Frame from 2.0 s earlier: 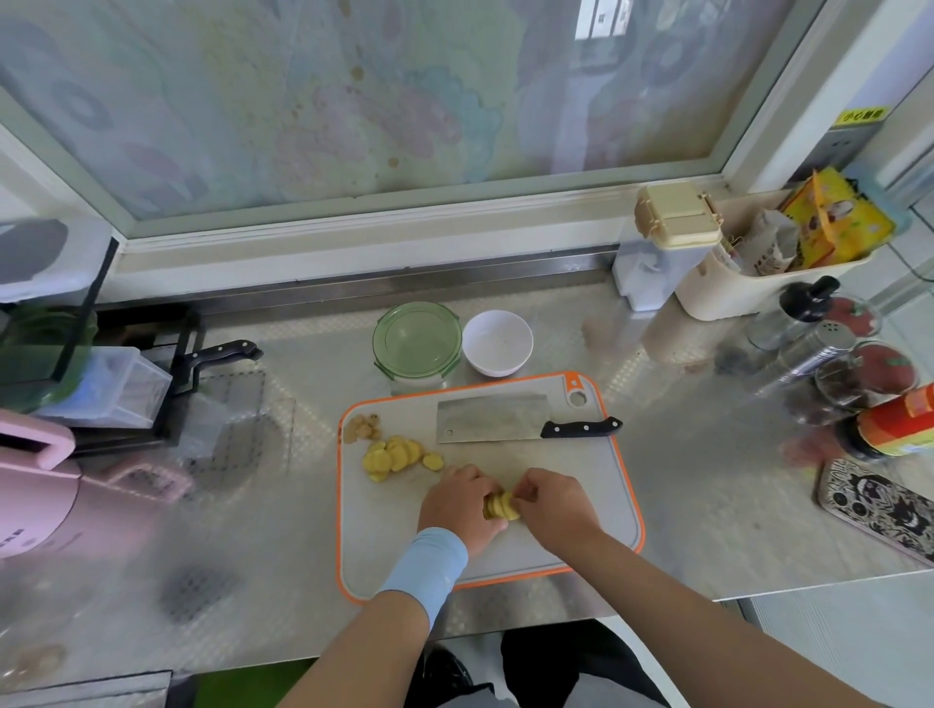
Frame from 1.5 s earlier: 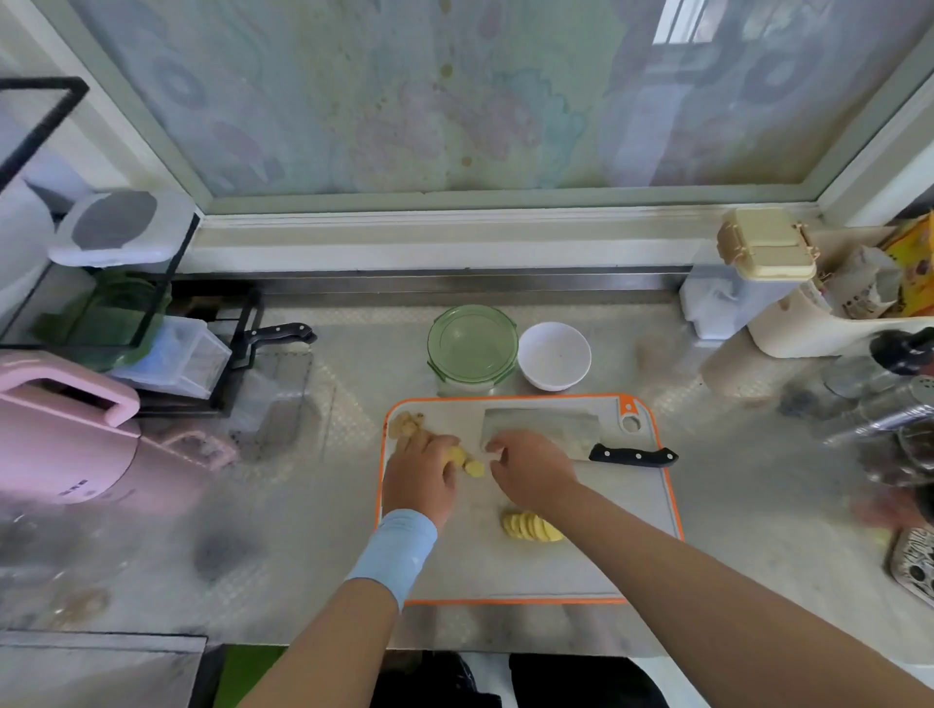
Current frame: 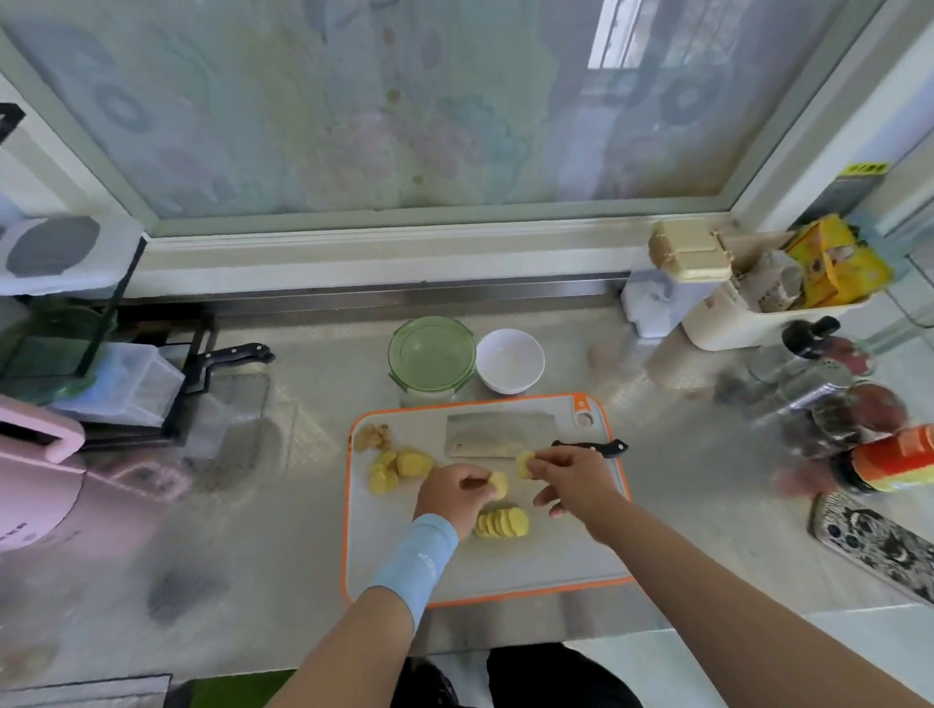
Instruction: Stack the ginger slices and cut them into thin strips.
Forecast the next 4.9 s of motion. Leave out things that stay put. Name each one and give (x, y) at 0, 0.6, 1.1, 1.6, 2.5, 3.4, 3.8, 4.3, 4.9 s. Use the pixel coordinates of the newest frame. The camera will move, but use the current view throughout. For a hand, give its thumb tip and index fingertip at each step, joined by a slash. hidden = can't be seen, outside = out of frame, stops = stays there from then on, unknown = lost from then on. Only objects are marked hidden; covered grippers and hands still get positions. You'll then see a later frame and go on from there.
ginger slice: (524, 464) (529, 521) hidden hidden hidden hidden hidden hidden hidden
ginger slice: (498, 485) (494, 498) (531, 501) (529, 520) hidden hidden hidden hidden hidden
ginger slice: hidden hidden hidden hidden hidden hidden hidden (420, 462) (492, 465)
left hand: (493, 489)/(495, 479) (489, 502)/(490, 498) (518, 514)/(519, 502) (523, 528)/(520, 505) (509, 533)/(509, 503) (501, 536)/(496, 498) (415, 463)/(420, 438) (399, 468)/(403, 454) (484, 472)/(487, 468)
right hand: (530, 468)/(528, 464) (528, 518)/(535, 518) (543, 506)/(539, 507) (533, 519)/(538, 516) (522, 540)/(514, 502) (512, 541)/(513, 495) (436, 460)/(433, 440) (429, 460)/(422, 455) (498, 473)/(501, 470)

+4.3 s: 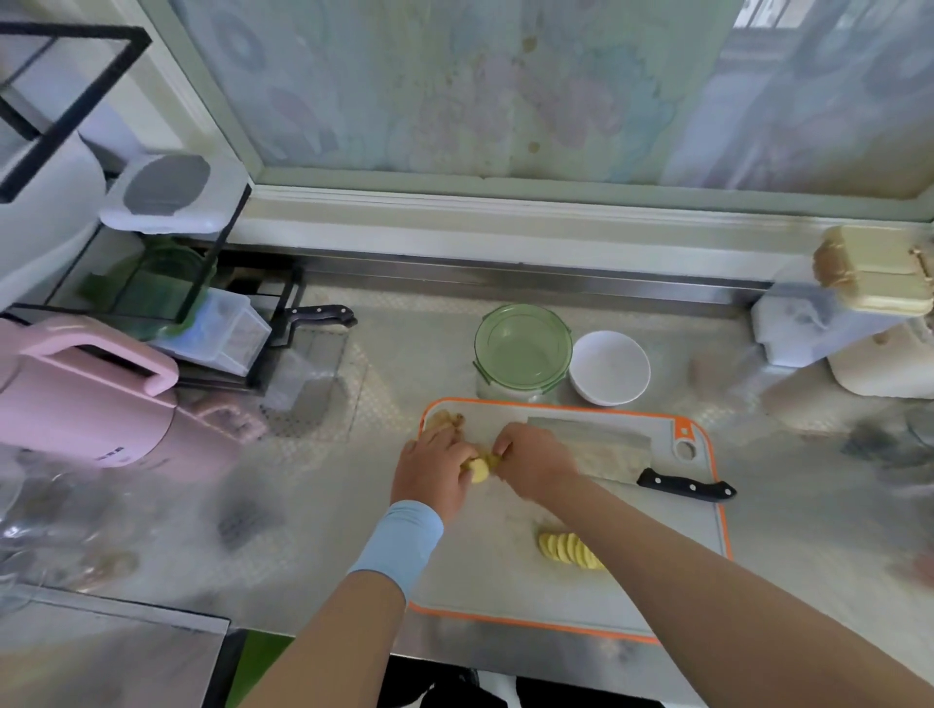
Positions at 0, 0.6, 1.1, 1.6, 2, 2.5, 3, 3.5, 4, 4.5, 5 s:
row of stacked ginger slices: (569, 550) (569, 550) (609, 562) (619, 573) (596, 586) (596, 586) (596, 586) (596, 586) (622, 565) (608, 554) (577, 544)
ginger slice: (492, 461) (575, 486) (613, 550) hidden hidden hidden hidden hidden hidden hidden hidden
ginger slice: hidden hidden (517, 482) (517, 482) (517, 479) (478, 491) (546, 509) (626, 530) (619, 552) hidden hidden
left hand: (469, 464)/(474, 449) (565, 491)/(569, 488) (591, 556)/(599, 532) (571, 529)/(576, 511) (469, 483)/(476, 457) (475, 499)/(484, 483) (465, 506)/(470, 503) (573, 536)/(594, 519) (614, 562)/(610, 532) (616, 559)/(608, 535) (564, 506)/(569, 479)
right hand: (501, 460)/(495, 454) (581, 496)/(585, 493) (630, 554)/(622, 556) (626, 534)/(618, 515) (526, 483)/(518, 466) (486, 495)/(487, 500) (513, 502)/(498, 493) (628, 534)/(627, 524) (630, 550)/(630, 552) (621, 549)/(626, 549) (669, 502)/(641, 484)

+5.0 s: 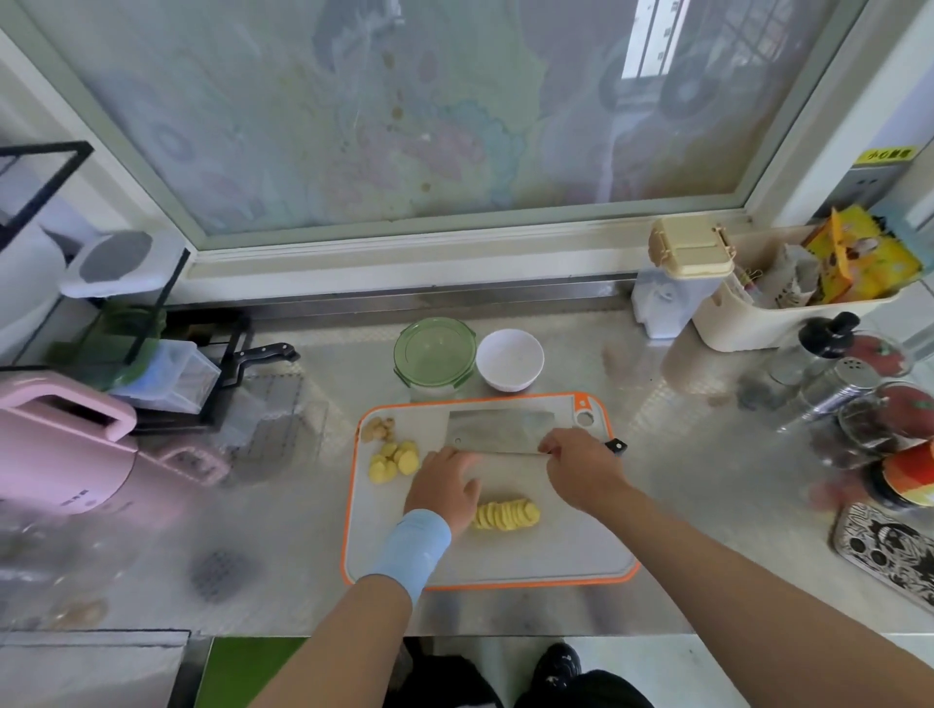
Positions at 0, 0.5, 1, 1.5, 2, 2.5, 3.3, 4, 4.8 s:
cleaver with black handle: (521, 434) (512, 440) (539, 471) (533, 492) (524, 498) stops
row of stacked ginger slices: (506, 515) (506, 515) (524, 515) (528, 519) hidden hidden hidden hidden (528, 517)
left hand: (473, 474)/(478, 453) (452, 485)/(463, 477) (503, 516)/(513, 507) (510, 521)/(524, 516) (512, 515)/(526, 518) (507, 514)/(524, 519) (511, 508)/(531, 512) (506, 516)/(528, 517) (516, 513)/(530, 517)
right hand: (560, 456)/(539, 447) (564, 470)/(548, 428) (566, 505)/(558, 495) (561, 531)/(548, 508) (558, 537)/(545, 503) (566, 542)/(552, 510) (572, 568)/(553, 527) (581, 568)/(560, 531) (579, 560)/(557, 530)

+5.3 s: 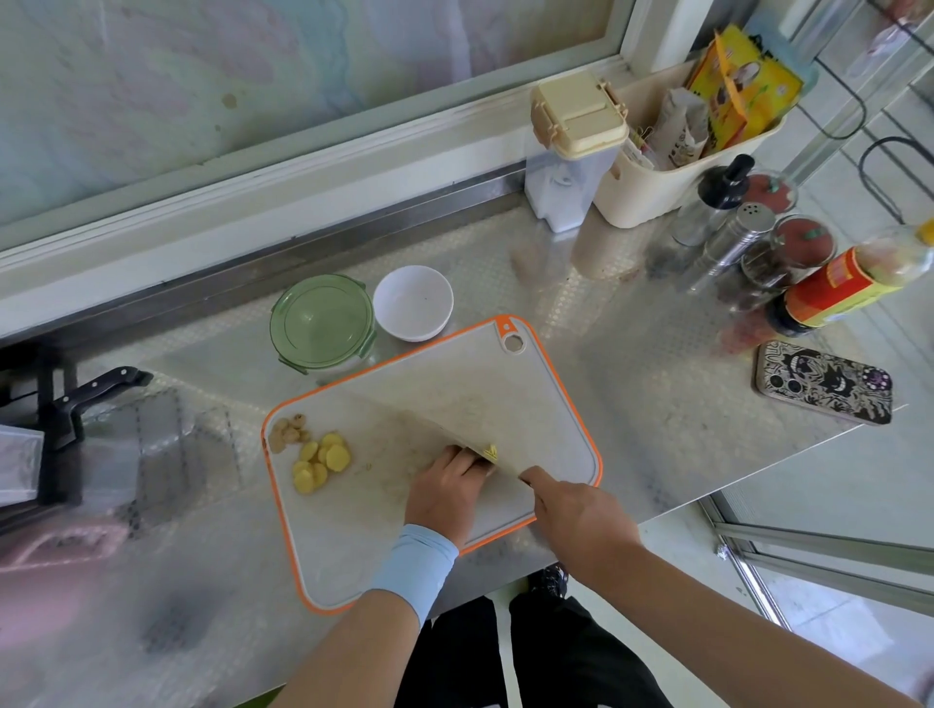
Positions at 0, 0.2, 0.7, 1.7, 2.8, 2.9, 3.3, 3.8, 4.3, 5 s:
cleaver with black handle: (493, 463) (476, 450) (491, 462) (487, 459) (461, 444) (462, 442) (489, 460) (468, 446) (468, 450) (474, 452)
right hand: (559, 504)/(531, 484) (546, 495)/(517, 474) (557, 506)/(533, 489) (549, 497)/(531, 488) (515, 472)/(502, 463) (517, 471)/(506, 466) (548, 499)/(533, 492) (527, 479)/(516, 477) (525, 484)/(513, 473) (534, 485)/(523, 482)

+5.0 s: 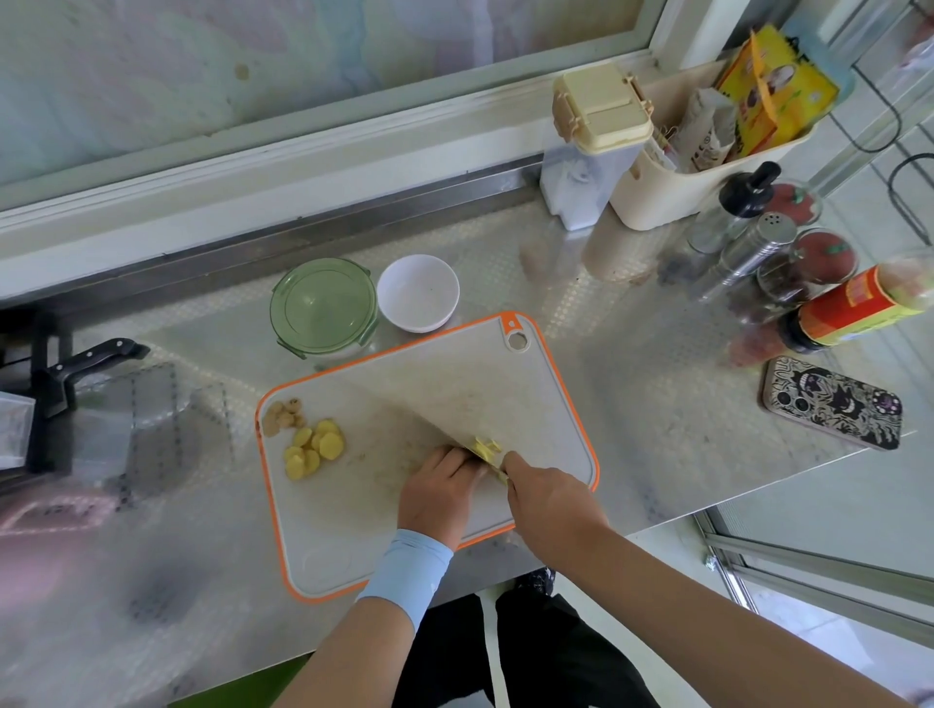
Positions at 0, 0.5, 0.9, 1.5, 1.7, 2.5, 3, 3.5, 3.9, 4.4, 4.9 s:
cleaver with black handle: (470, 450) (463, 447) (454, 437) (465, 447) (451, 435) (451, 431) (463, 442) (450, 432) (469, 448) (446, 432) (471, 450)
right hand: (529, 488)/(518, 484) (524, 487)/(516, 484) (510, 473)/(503, 470) (525, 485)/(520, 486) (507, 472)/(500, 470) (505, 467)/(502, 469) (523, 479)/(521, 483) (505, 465)/(504, 466) (538, 488)/(531, 481) (501, 463)/(501, 465) (532, 487)/(529, 483)

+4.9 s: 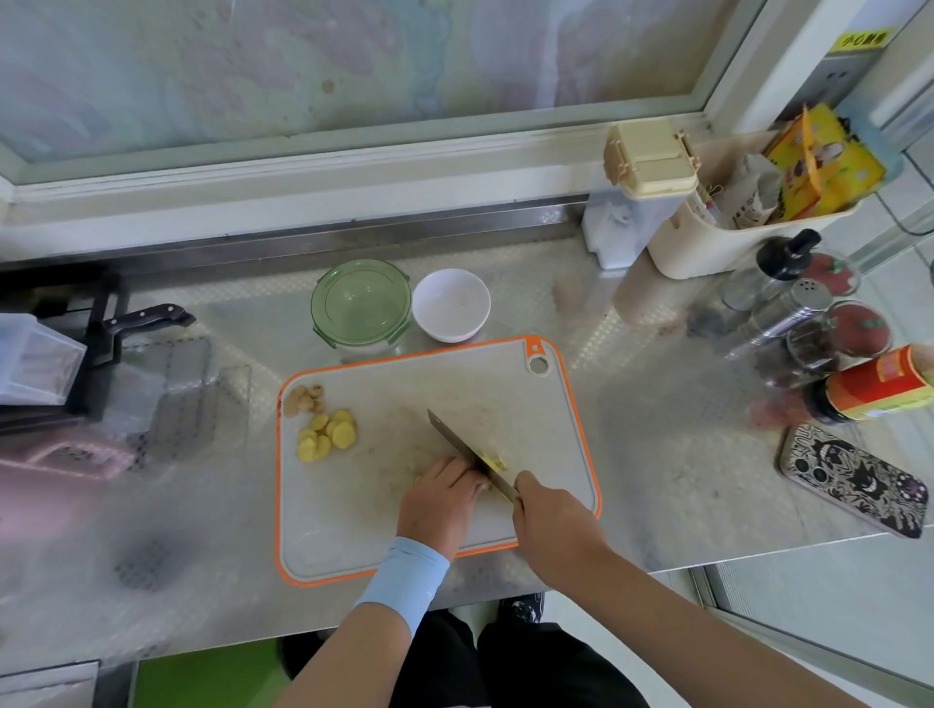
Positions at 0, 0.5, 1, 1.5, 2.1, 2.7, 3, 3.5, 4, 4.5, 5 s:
cleaver with black handle: (477, 461) (464, 447) (469, 455) (465, 450) (460, 443) (468, 456) (457, 441) (474, 458) (461, 446) (473, 465) (457, 451)
right hand: (532, 508)/(530, 504) (510, 483)/(511, 486) (527, 505)/(521, 496) (522, 498)/(518, 494) (509, 485)/(509, 484) (518, 500)/(514, 495) (504, 484)/(503, 483) (522, 504)/(523, 504) (507, 492)/(506, 488) (535, 525)/(523, 511) (517, 501)/(507, 487)

